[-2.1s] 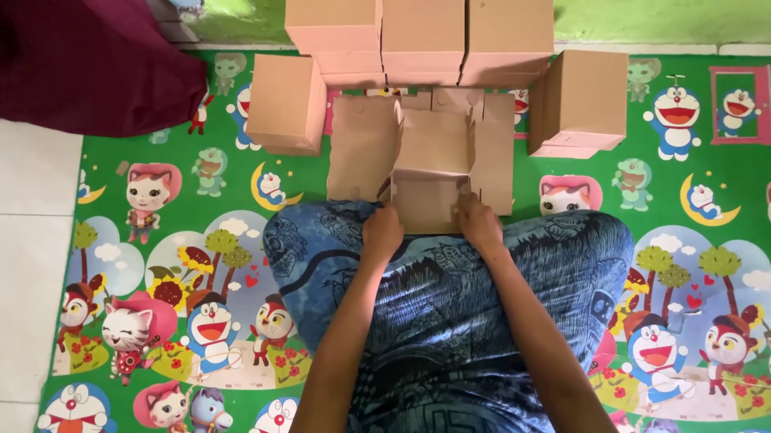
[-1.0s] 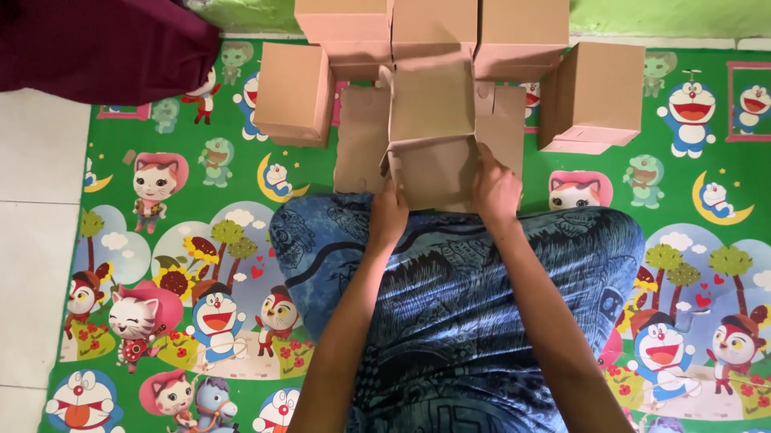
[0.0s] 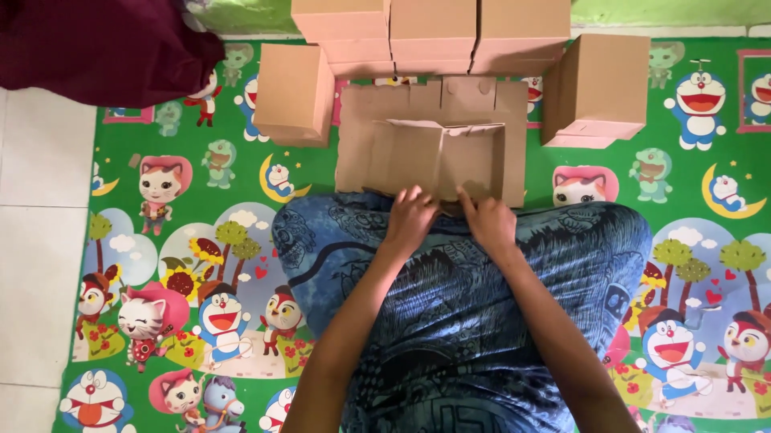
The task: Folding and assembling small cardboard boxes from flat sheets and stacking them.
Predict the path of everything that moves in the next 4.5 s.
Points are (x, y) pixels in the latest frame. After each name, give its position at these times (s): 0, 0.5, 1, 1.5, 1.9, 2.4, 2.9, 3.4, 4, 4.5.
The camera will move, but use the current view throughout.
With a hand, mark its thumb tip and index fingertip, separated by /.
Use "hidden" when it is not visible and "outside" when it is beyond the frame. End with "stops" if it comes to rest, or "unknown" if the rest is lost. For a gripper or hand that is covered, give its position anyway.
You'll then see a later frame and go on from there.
small cardboard box with hinged lid: (441, 160) (442, 162) (442, 158) (449, 151) (445, 148) (438, 145) (451, 148) (465, 130) (453, 155) (448, 154)
left hand: (438, 209)/(436, 211) (437, 207)/(439, 207) (441, 207)/(441, 206) (453, 194)/(459, 189) (447, 191)/(455, 176) (442, 194)/(456, 173) (459, 183)/(459, 191) (459, 163)/(463, 154) (411, 200)/(405, 172) (419, 165)/(409, 164)
right hand: (456, 196)/(482, 214) (455, 195)/(465, 204) (474, 197)/(475, 197) (464, 197)/(464, 194) (454, 198)/(454, 199) (453, 189)/(459, 186) (499, 195)/(498, 200) (481, 191)/(492, 188) (480, 206)/(488, 208) (475, 169)/(486, 169)

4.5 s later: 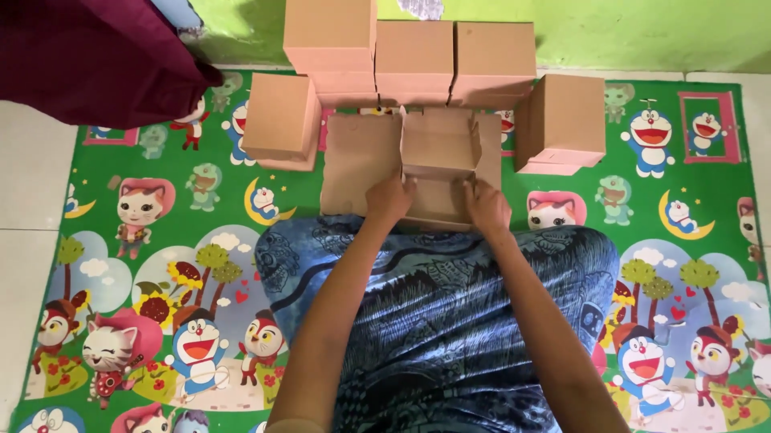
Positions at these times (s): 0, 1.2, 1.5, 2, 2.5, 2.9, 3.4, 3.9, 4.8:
small cardboard box with hinged lid: (437, 170) (437, 171) (435, 166) (456, 156) (439, 202) (412, 202) (411, 211) stops
left hand: (411, 179)/(402, 179) (412, 184)/(392, 179) (401, 209)/(395, 217) (421, 203)/(403, 221) (396, 230)/(392, 238) (461, 242)/(435, 222) (431, 231)/(426, 234) (431, 240)/(434, 233) (437, 248)/(430, 241)
right hand: (463, 184)/(474, 185) (466, 179)/(477, 173) (475, 202)/(478, 190) (482, 192)/(497, 185) (484, 187)/(489, 162) (458, 217)/(449, 191) (448, 231)/(448, 227) (445, 230)/(443, 225) (444, 240)/(439, 235)

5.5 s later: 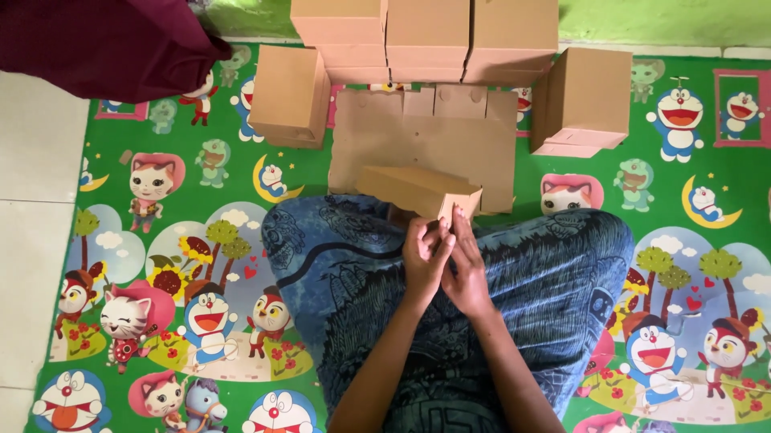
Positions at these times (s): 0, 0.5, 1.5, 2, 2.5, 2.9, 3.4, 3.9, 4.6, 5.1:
small cardboard box with hinged lid: (422, 196) (431, 195) (461, 159) (447, 176) (459, 175) (456, 170) (447, 167) (448, 160) (442, 167) (443, 168)
left hand: (453, 239)/(440, 223) (441, 224)/(427, 210) (386, 209)/(381, 186) (427, 232)/(427, 245) (442, 234)/(451, 249) (451, 234)/(441, 235) (438, 238)/(435, 231) (441, 224)/(433, 218) (443, 234)/(446, 224) (441, 231)/(443, 224)
right hand: (443, 252)/(437, 221) (446, 232)/(454, 205) (475, 153)/(455, 138) (442, 234)/(452, 241) (460, 245)/(444, 244) (454, 235)/(449, 232) (449, 236)/(445, 238) (457, 223)/(456, 225) (447, 240)/(450, 234) (454, 238)/(452, 235)

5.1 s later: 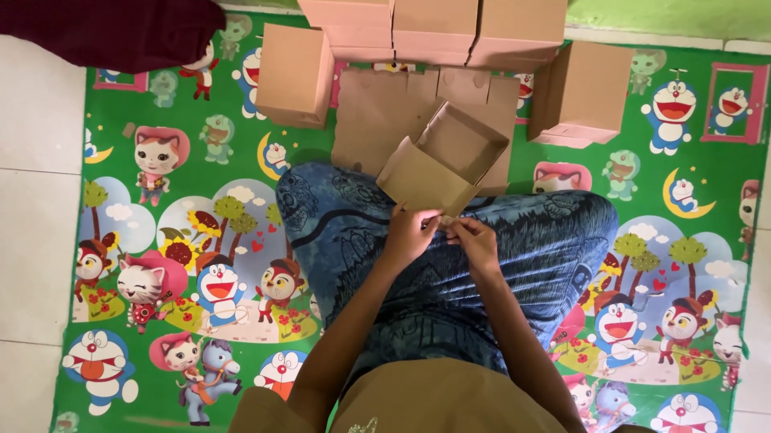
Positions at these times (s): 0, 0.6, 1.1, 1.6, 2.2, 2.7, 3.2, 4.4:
small cardboard box with hinged lid: (443, 160) (440, 161) (441, 158) (449, 158) (447, 137) (453, 129) (440, 137) (454, 131)
left hand: (439, 219)/(441, 213) (441, 220)/(447, 212) (434, 221)/(436, 216) (420, 192)/(419, 197) (436, 166)/(402, 152) (415, 168)/(411, 129) (414, 165)/(388, 118) (420, 104)/(428, 48)
right hand: (450, 225)/(449, 222) (443, 225)/(447, 220) (431, 227)/(434, 221) (480, 195)/(481, 186) (490, 153)/(498, 145) (483, 173)/(486, 164) (449, 158)/(482, 123) (501, 111)/(493, 72)

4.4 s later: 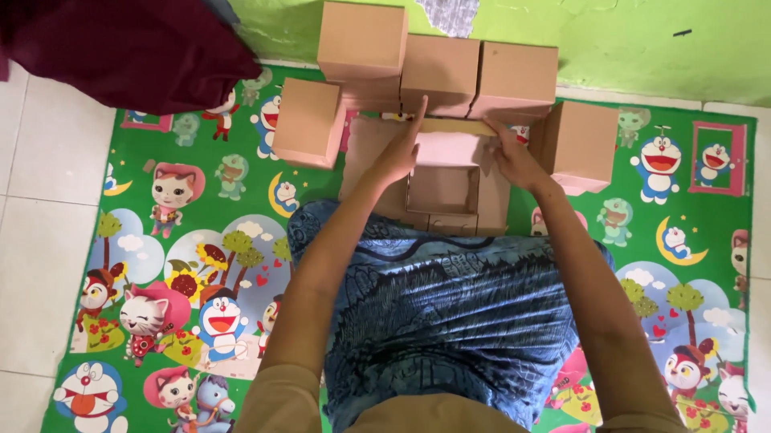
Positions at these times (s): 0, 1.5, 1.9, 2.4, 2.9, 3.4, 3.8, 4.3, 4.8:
small cardboard box with hinged lid: (448, 168) (443, 191) (447, 194) (459, 200) (453, 196) (442, 199) (436, 202) stops
left hand: (417, 143)/(425, 95) (406, 209)/(416, 179) (404, 211)/(414, 183) (416, 198)/(418, 168) (426, 219)/(422, 185) (404, 212)/(409, 180) (400, 214)/(399, 182) (406, 194)/(390, 191) (408, 203)/(399, 196)
right hand: (491, 152)/(483, 119) (471, 213)/(472, 180) (481, 205)/(470, 189) (501, 190)/(492, 169) (488, 209)/(483, 188) (478, 214)/(474, 191) (469, 223)/(462, 204) (473, 223)/(464, 204) (466, 229)/(452, 204)

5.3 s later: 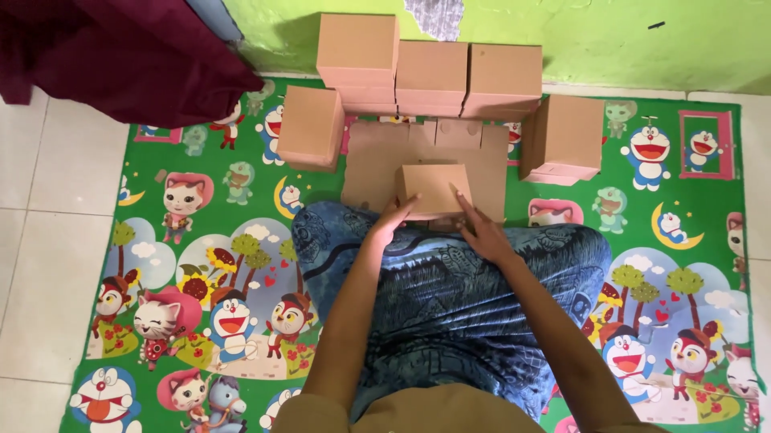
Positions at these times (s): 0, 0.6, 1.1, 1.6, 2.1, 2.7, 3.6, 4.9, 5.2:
small cardboard box with hinged lid: (434, 191) (472, 97) (443, 53) stops
flat die-cut cardboard sheet: (422, 154) (423, 169) (422, 159) (429, 163) (430, 148) (422, 139) (411, 142) (416, 145) (416, 147)
left hand: (417, 195)/(404, 195) (429, 209)/(411, 197) (431, 229)/(423, 204) (425, 246)/(434, 216) (422, 246)/(424, 214) (423, 244)/(436, 207) (435, 213)/(433, 213) (431, 220)/(423, 198) (426, 219)/(417, 200)
right hand: (458, 226)/(457, 192) (501, 124)/(501, 122) (468, 82)/(492, 94) (492, 208)/(510, 198) (497, 207)/(512, 186) (444, 216)/(463, 191) (468, 165)/(465, 143) (466, 210)/(482, 178) (467, 213)/(478, 181)

